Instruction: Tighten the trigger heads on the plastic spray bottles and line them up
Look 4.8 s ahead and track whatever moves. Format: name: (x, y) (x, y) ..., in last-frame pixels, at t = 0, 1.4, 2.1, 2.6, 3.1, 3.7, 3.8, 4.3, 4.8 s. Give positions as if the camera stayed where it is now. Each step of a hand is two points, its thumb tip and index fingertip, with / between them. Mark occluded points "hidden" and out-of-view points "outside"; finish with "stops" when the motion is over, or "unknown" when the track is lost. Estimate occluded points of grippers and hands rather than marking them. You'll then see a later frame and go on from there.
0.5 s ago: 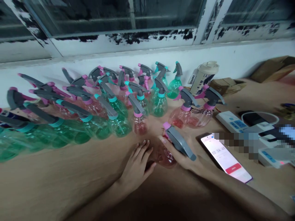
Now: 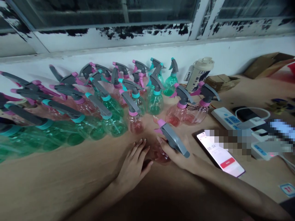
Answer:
pink spray bottle with grey trigger: hidden (166, 143) (166, 144) (167, 144) (168, 145) (167, 145) (169, 143) (166, 133) (162, 124)

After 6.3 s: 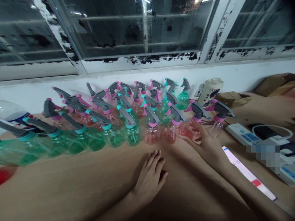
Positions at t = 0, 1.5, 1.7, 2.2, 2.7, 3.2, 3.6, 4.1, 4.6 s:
pink spray bottle with grey trigger: (193, 123) (186, 169) (177, 175) (178, 179) (176, 175) (173, 169) (179, 157) stops
left hand: (166, 174)/(166, 161) (178, 198)/(168, 159) (180, 203)/(169, 161) (184, 207)/(174, 166) (182, 203)/(169, 162) (178, 194)/(164, 157) (161, 169)/(158, 150) (161, 167)/(160, 152) (158, 165)/(159, 153)
right hand: (184, 137)/(190, 122) (188, 182)/(197, 175) (181, 194)/(185, 174) (171, 180)/(166, 162) (169, 167)/(164, 161) (165, 160)/(161, 157) (172, 150)/(175, 151) (174, 144)/(177, 146) (173, 147)/(175, 148)

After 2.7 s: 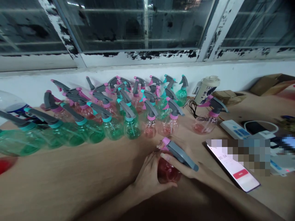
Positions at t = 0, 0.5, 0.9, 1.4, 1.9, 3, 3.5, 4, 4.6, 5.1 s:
pink spray bottle with grey trigger: (171, 163) (168, 159) (174, 147) (176, 147) (176, 147) (177, 148) (176, 146) (177, 147) (176, 144) (179, 147)
left hand: (176, 188)/(166, 152) (173, 181)/(161, 149) (158, 159)/(155, 143) (158, 157)/(157, 145) (155, 156)/(156, 145) stops
right hand: (165, 155)/(160, 150) (161, 149)/(158, 146) (168, 140)/(171, 141) (170, 135)/(173, 137) (169, 137)/(171, 138) (169, 138)/(172, 139) (169, 137)/(169, 136) (170, 136)/(174, 139) (170, 135)/(172, 136) (173, 135)/(176, 141)

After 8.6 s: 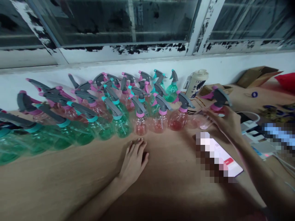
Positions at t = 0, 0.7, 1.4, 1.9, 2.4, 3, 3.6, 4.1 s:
pink spray bottle with grey trigger: (210, 112) (176, 146) (174, 142) (179, 140) (186, 139) (188, 135) (186, 131) (185, 129)
right hand: (206, 111)/(211, 111) (171, 156)/(175, 143) (160, 153)/(162, 130) (172, 142)/(169, 141) (179, 136)/(172, 134) (187, 130)/(175, 132) (183, 139)/(177, 130) (179, 143)/(176, 128)

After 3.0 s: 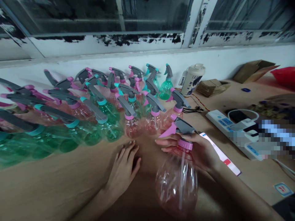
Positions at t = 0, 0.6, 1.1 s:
pink spray bottle with grey trigger: (179, 169) (178, 150) (178, 149)
right hand: (181, 137)/(168, 139) (178, 146)/(171, 134) (173, 152)/(169, 133)

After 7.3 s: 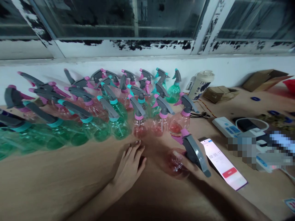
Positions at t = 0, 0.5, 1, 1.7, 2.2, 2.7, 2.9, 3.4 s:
pink spray bottle with grey trigger: hidden (183, 157) (183, 159) (182, 158) (182, 160) (183, 160) (185, 161) (227, 135)

